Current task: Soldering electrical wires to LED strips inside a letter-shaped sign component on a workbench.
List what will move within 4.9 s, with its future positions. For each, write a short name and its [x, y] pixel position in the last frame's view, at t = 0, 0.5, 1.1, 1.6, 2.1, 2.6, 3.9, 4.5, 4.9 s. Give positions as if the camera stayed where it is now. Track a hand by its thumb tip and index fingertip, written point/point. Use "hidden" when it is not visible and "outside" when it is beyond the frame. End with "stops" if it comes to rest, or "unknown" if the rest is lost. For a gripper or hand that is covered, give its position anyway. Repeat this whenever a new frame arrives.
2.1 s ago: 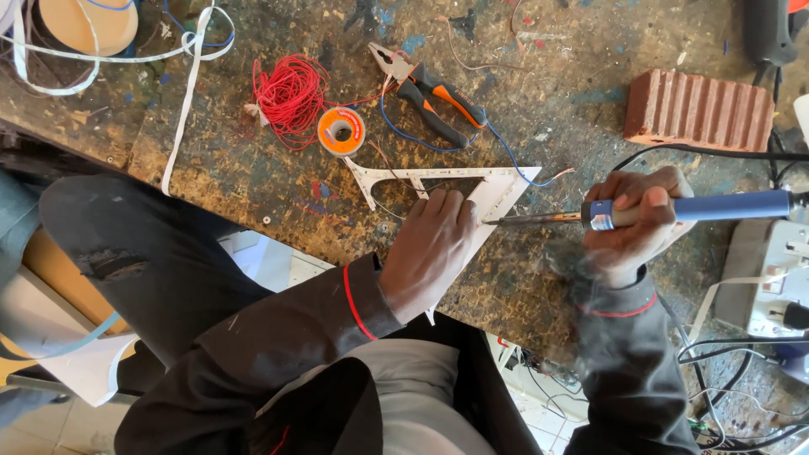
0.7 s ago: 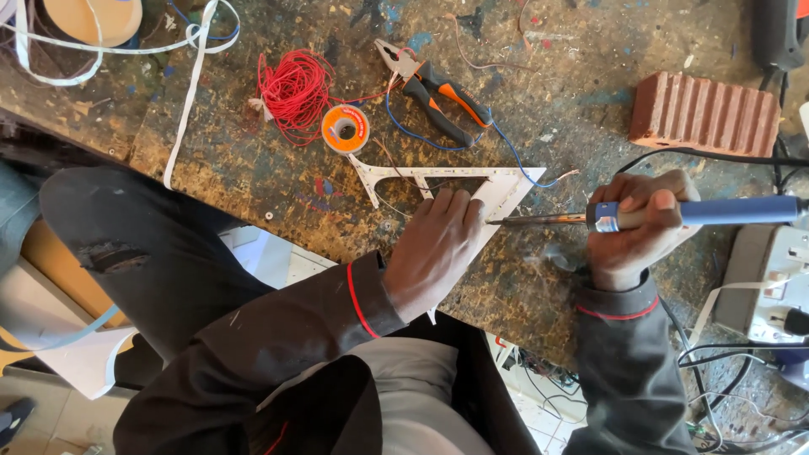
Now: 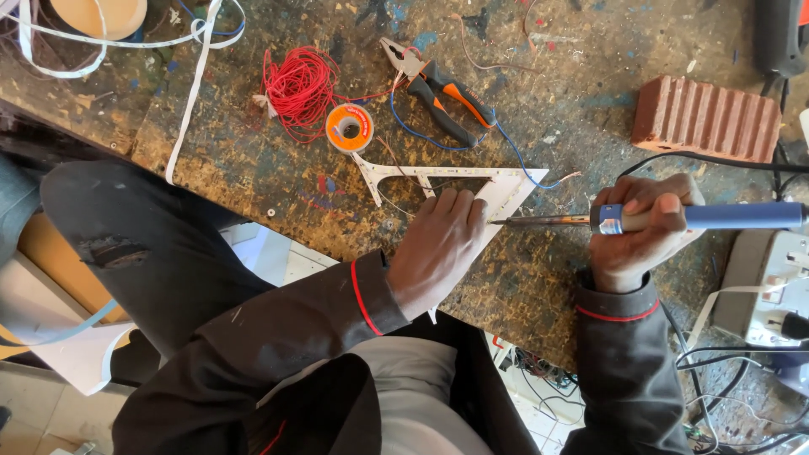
blue-handled soldering iron: [652, 219] [653, 217] [655, 218] [694, 207] [656, 192] [657, 191] [742, 178] [727, 181] [695, 198]
left hand: [470, 224]/[472, 223] [474, 225]/[474, 219] [469, 226]/[473, 221] [465, 228]/[473, 223] [465, 229]/[471, 224] [465, 229]/[472, 221] [468, 259]/[469, 237] [472, 260]/[467, 249] [475, 264]/[469, 247]
right hand: [666, 197]/[640, 216] [664, 194]/[638, 215] [674, 199]/[643, 216] [744, 194]/[689, 202] [670, 165]/[647, 194] [658, 170]/[637, 194] [772, 164]/[731, 186] [752, 162]/[721, 180] [751, 186]/[702, 199]

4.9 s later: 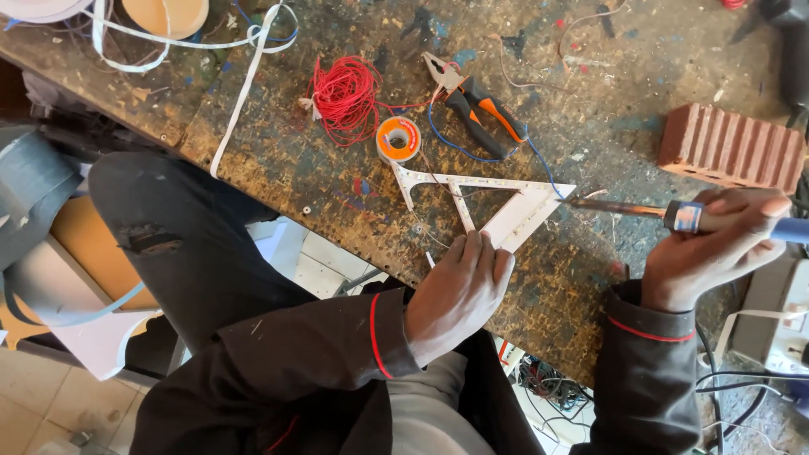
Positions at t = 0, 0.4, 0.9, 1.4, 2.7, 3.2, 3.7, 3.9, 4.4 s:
blue-handled soldering iron: [723, 221] [694, 235] [677, 235] [677, 232] [699, 229] [725, 216] [738, 215] [768, 221] [773, 214]
left hand: [501, 272]/[496, 255] [498, 270]/[496, 254] [499, 269]/[497, 253] [498, 264]/[495, 261] [498, 262]/[495, 257] [459, 253]/[477, 261] [477, 225]/[479, 214] [505, 221]/[495, 218] [486, 201]/[475, 194]
right hand: [780, 211]/[730, 223] [737, 228]/[696, 230] [709, 225]/[669, 235] [706, 218]/[670, 233] [738, 219]/[689, 227] [773, 204]/[723, 217] [788, 198]/[725, 216] outside/[758, 217] outside/[756, 208]

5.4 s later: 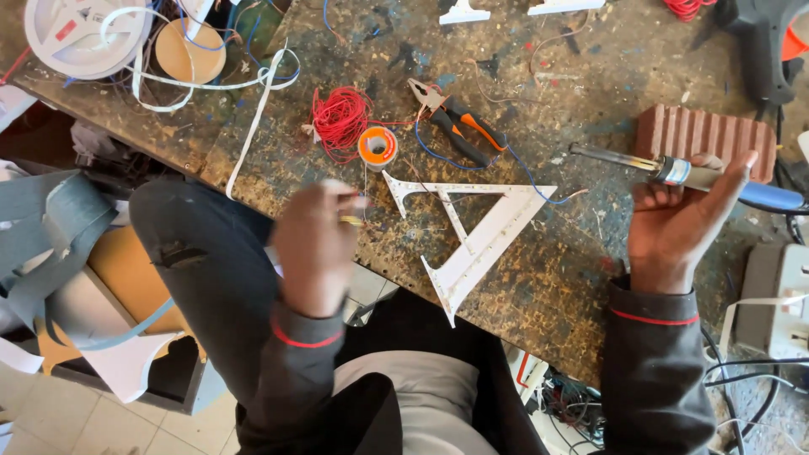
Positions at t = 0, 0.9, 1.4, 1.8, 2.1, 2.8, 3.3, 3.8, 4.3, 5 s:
blue-handled soldering iron: [705, 181] [725, 167] [618, 173] [610, 186] [580, 214] [565, 240] [561, 238] [539, 246] [576, 222] [590, 203]
short blue wire: [533, 186] [543, 145] [530, 234] [532, 237] [517, 279] [505, 264] [463, 297] [448, 314] [408, 328] [400, 302]
left hand: [327, 214]/[351, 195] [489, 183]/[534, 159] [518, 232]/[533, 226] [523, 237]/[545, 220] [524, 245]/[535, 249] [505, 271]/[513, 272] [511, 269]/[499, 259] [490, 276]/[488, 270] [438, 279]/[435, 273] [416, 244]/[414, 219]
right hand: [746, 167]/[695, 168] [749, 162]/[729, 137] [551, 204]/[604, 175] [565, 194]/[598, 186] [543, 225]/[568, 217] [516, 256]/[546, 255] [513, 252]/[541, 254] [507, 257]/[525, 262] [561, 222]/[558, 229] [598, 195]/[581, 189]

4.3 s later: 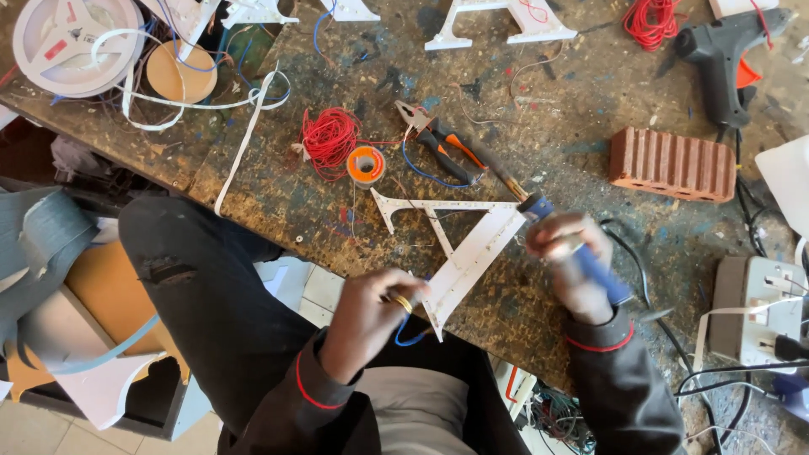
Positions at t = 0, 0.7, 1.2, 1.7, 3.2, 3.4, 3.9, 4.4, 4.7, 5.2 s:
blue-handled soldering iron: [561, 236] [574, 218] [574, 217] [575, 217] [596, 218] [593, 216] [577, 220] [570, 221] stops
short blue wire: [401, 340] [393, 315] hidden hidden [367, 323] [390, 288] [414, 222] stops
left hand: [430, 292]/[427, 285] [408, 257]/[406, 233] [420, 248]/[417, 245] [408, 251]/[419, 246] [387, 272]/[390, 275] [397, 258]/[410, 258] [413, 228]/[408, 221] stops
right hand: [547, 236]/[544, 242] [581, 210]/[564, 205] [580, 209]/[564, 204] [581, 209]/[564, 203] [608, 212]/[588, 211] [603, 208]/[584, 209] [587, 211]/[566, 214] [579, 211]/[558, 216] stops

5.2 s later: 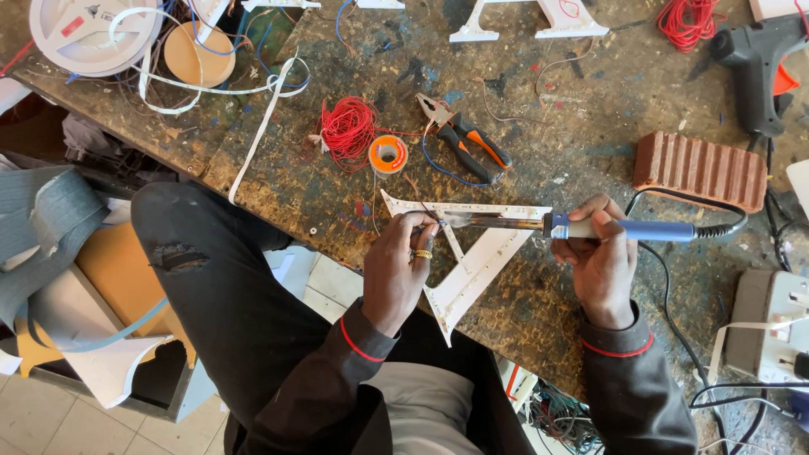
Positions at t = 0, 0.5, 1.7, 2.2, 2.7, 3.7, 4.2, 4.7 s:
blue-handled soldering iron: [588, 227] [589, 228] [589, 226] [635, 218] [645, 219] [635, 225] stops
short blue wire: [435, 224] [433, 224] [437, 222] [456, 262] [468, 254] [481, 261] stops
left hand: [435, 227]/[429, 221] [435, 227]/[429, 220] [435, 229]/[427, 221] [449, 268]/[452, 266] [464, 258]/[462, 258] [494, 256]/[489, 254] stops
right hand: [597, 219]/[574, 223] [601, 216]/[576, 221] [602, 214]/[579, 217] [657, 199]/[628, 209] [658, 201]/[631, 219] [649, 201]/[624, 223] stops

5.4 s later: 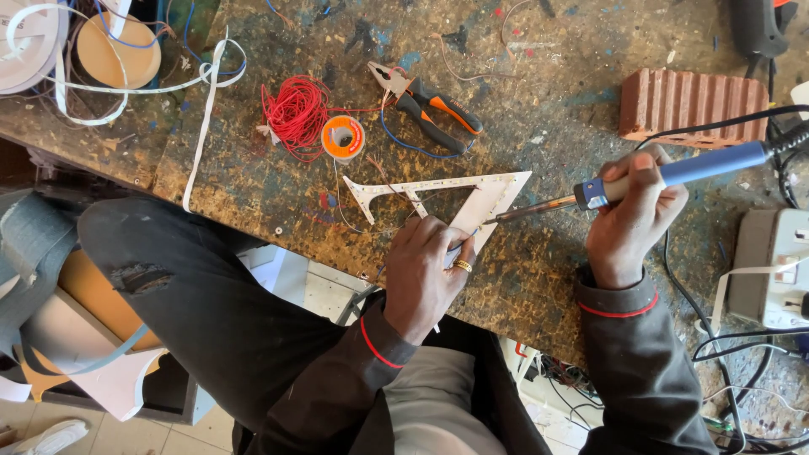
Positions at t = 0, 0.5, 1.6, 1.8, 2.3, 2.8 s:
right hand: [643, 157]/[616, 188] [643, 162]/[614, 193] [643, 174]/[617, 201] [652, 171]/[623, 200] [655, 168]/[624, 197] [659, 167]/[628, 195]

